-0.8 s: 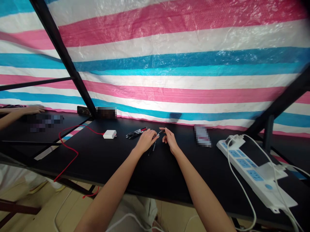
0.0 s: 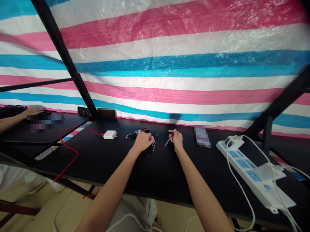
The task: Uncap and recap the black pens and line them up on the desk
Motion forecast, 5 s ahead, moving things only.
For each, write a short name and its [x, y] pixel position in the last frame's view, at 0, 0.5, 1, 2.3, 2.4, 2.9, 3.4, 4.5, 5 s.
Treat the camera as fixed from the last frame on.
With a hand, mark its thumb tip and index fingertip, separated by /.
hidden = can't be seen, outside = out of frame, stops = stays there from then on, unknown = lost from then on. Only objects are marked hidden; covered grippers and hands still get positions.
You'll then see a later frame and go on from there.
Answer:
red pen: [142, 131] [142, 131] [142, 131] hidden hidden hidden hidden [144, 131] [159, 134]
black pen: hidden hidden [144, 132] [156, 133] [156, 133] [155, 133] [150, 134] [152, 140] [152, 140]
thin pen refill: [169, 140] [156, 145] stops
thin pen refill: hidden hidden hidden [162, 130] [162, 130] [165, 131] [171, 141] [164, 145] [171, 147]
left hand: [153, 137]/[149, 141] [152, 135]/[150, 138] [144, 134]/[143, 134] [155, 135]/[155, 133] [155, 135]/[155, 133] [153, 134]/[153, 133] [150, 135]/[147, 138] [143, 133]/[140, 133] [157, 136]/[155, 135]
right hand: [176, 127]/[169, 131] [165, 132]/[160, 138] [164, 136]/[159, 139] [165, 129]/[161, 131] [165, 129]/[161, 131] [173, 128]/[169, 127] [176, 128]/[171, 130] [164, 138]/[160, 136] [164, 130]/[158, 132]

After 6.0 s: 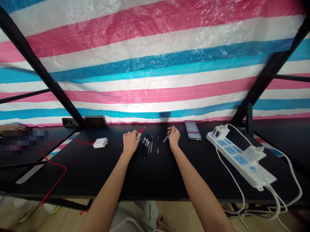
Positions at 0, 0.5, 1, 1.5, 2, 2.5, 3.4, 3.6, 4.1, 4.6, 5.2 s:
red pen: [140, 133] [140, 140] [142, 141] [142, 141] [142, 141] [142, 141] [142, 141] [142, 141] [146, 141] [155, 139] [158, 138]
black pen: [146, 142] [146, 142] [146, 142] [146, 142] [146, 142] [146, 142] [146, 142] [146, 142] [150, 143] [160, 141] [163, 140]
black pen: [144, 141] [144, 141] [144, 141] [144, 141] [144, 141] [144, 141] [144, 141] [144, 141] [148, 141] [157, 140] [160, 140]
black pen: [124, 140] [124, 140] [124, 140] [132, 135] [139, 132] [149, 134] [139, 141] [140, 141] [143, 142] [151, 140] [155, 136]
black pen: [148, 145] [148, 145] [148, 145] [148, 145] [148, 145] [148, 145] [148, 145] [148, 145] [153, 145] [162, 142] [166, 141]
thin pen refill: [167, 137] [160, 135] [156, 146] hidden hidden hidden hidden hidden hidden hidden hidden
thin pen refill: hidden hidden hidden hidden hidden [156, 133] [161, 145] [156, 146] hidden hidden hidden
left hand: [140, 135]/[138, 136] [141, 140]/[138, 143] [142, 139]/[139, 143] [132, 137]/[131, 134] [139, 134]/[138, 134] [148, 137]/[147, 137] [141, 139]/[137, 142] [142, 138]/[138, 143] [145, 139]/[141, 144] [153, 136]/[151, 140] [156, 135]/[153, 138]
right hand: [174, 126]/[167, 129] [160, 135]/[160, 132] [156, 138]/[153, 136] [154, 138]/[151, 136] [153, 136]/[152, 136] [158, 129]/[152, 130] [158, 133]/[158, 136] [158, 134]/[157, 134] [158, 138]/[155, 135] [165, 135]/[163, 133] [168, 136]/[169, 136]

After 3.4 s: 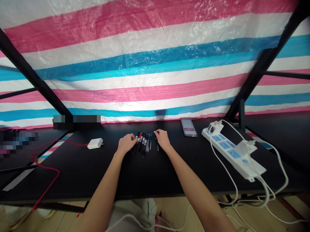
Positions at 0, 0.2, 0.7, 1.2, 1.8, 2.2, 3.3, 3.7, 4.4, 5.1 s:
red pen: [139, 139] [139, 139] [142, 139] [151, 137] [154, 137] stops
black pen: [143, 142] [143, 142] [147, 142] [156, 139] [159, 138] stops
black pen: [141, 140] [141, 140] [145, 140] [153, 138] [156, 138] stops
black pen: [136, 140] [136, 140] [140, 141] [148, 139] [151, 134] [148, 134] [156, 131] stops
black pen: [145, 144] [145, 144] [149, 143] [159, 140] [163, 139] stops
thin pen refill: [157, 143] [153, 144] hidden hidden hidden hidden [171, 129] [167, 125] stops
left hand: [137, 138]/[134, 141] [138, 137]/[135, 142] [142, 138]/[138, 143] [150, 135]/[148, 139] [153, 133]/[150, 136] [149, 135]/[146, 136] [155, 131]/[155, 132] stops
right hand: [155, 131]/[154, 134] [155, 133]/[153, 133] [154, 136]/[152, 133] [161, 133]/[159, 131] [165, 134]/[166, 134] [167, 134]/[167, 133] [168, 128]/[169, 132] [172, 121]/[166, 124] [174, 120]/[168, 124] [175, 121]/[170, 125]

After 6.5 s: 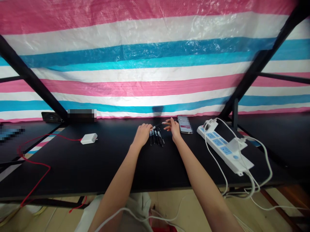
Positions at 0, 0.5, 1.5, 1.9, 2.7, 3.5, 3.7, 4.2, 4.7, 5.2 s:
red pen: hidden [151, 135] [151, 132] [146, 131] [154, 129] [155, 129] [155, 129] [147, 120] [141, 128] [137, 126]
black pen: [155, 128] [151, 125] [129, 132] stops
thin pen refill: hidden hidden hidden hidden hidden [170, 123] [170, 123] [152, 106] hidden hidden
left hand: [152, 129]/[152, 129] [151, 126]/[151, 126] [151, 132]/[147, 133] [146, 132]/[144, 132] [153, 130]/[153, 130] [152, 130]/[154, 129] [152, 130]/[154, 129] [147, 123]/[148, 122] [140, 128]/[139, 128] [135, 129]/[136, 126]
right hand: [172, 117]/[167, 121] [162, 122]/[159, 122] [160, 132]/[162, 131] [163, 133]/[165, 131] unknown

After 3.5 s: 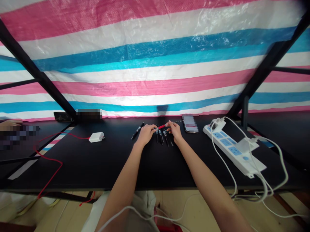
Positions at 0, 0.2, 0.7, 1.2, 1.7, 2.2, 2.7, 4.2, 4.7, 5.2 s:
red pen: [159, 128] [159, 128] [152, 119] [145, 127] [141, 125] [138, 129] stops
black pen: [157, 135] [157, 135] [157, 135] [157, 135] [157, 135] [155, 132] [153, 131] [157, 125] stops
thin pen refill: [175, 122] [175, 122] [156, 105] hidden hidden hidden hidden hidden hidden hidden
left hand: [156, 129]/[158, 129] [157, 129]/[158, 129] [151, 122]/[152, 121] [145, 127]/[144, 127] [140, 128]/[141, 125] [157, 133]/[153, 133] [155, 133]/[152, 134] [155, 127]/[157, 126] stops
right hand: [169, 120]/[167, 124] [167, 121]/[165, 125] [167, 128]/[168, 130] [166, 133]/[167, 132] [168, 132]/[169, 131] [168, 132]/[169, 131] [167, 130]/[169, 129] [169, 120]/[168, 119] stops

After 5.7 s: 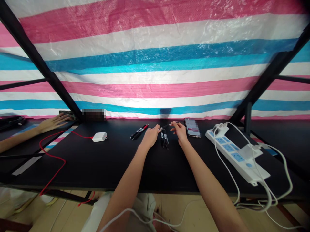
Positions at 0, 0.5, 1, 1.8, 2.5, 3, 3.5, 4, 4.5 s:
black pen: [163, 137] [163, 137] [163, 137] [163, 137] [161, 137] [157, 134] [161, 130] stops
black pen: [161, 129] [161, 130] [157, 124] [144, 127] [138, 132] stops
thin pen refill: hidden hidden hidden hidden hidden [165, 128] [175, 127] stops
thin pen refill: [174, 124] [174, 123] [161, 114] hidden hidden hidden hidden hidden hidden
left hand: [160, 131]/[161, 130] [161, 131]/[161, 131] [157, 127]/[157, 126] [144, 129]/[143, 127] [161, 134]/[157, 136] [158, 133]/[156, 134] [160, 131]/[159, 132] stops
right hand: [174, 121]/[172, 124] [170, 123]/[168, 124] [166, 134]/[168, 135] [168, 136]/[169, 135] [166, 135]/[169, 138] [166, 131]/[167, 138] [170, 126]/[168, 127] [174, 124]/[171, 125] [172, 124]/[170, 125]

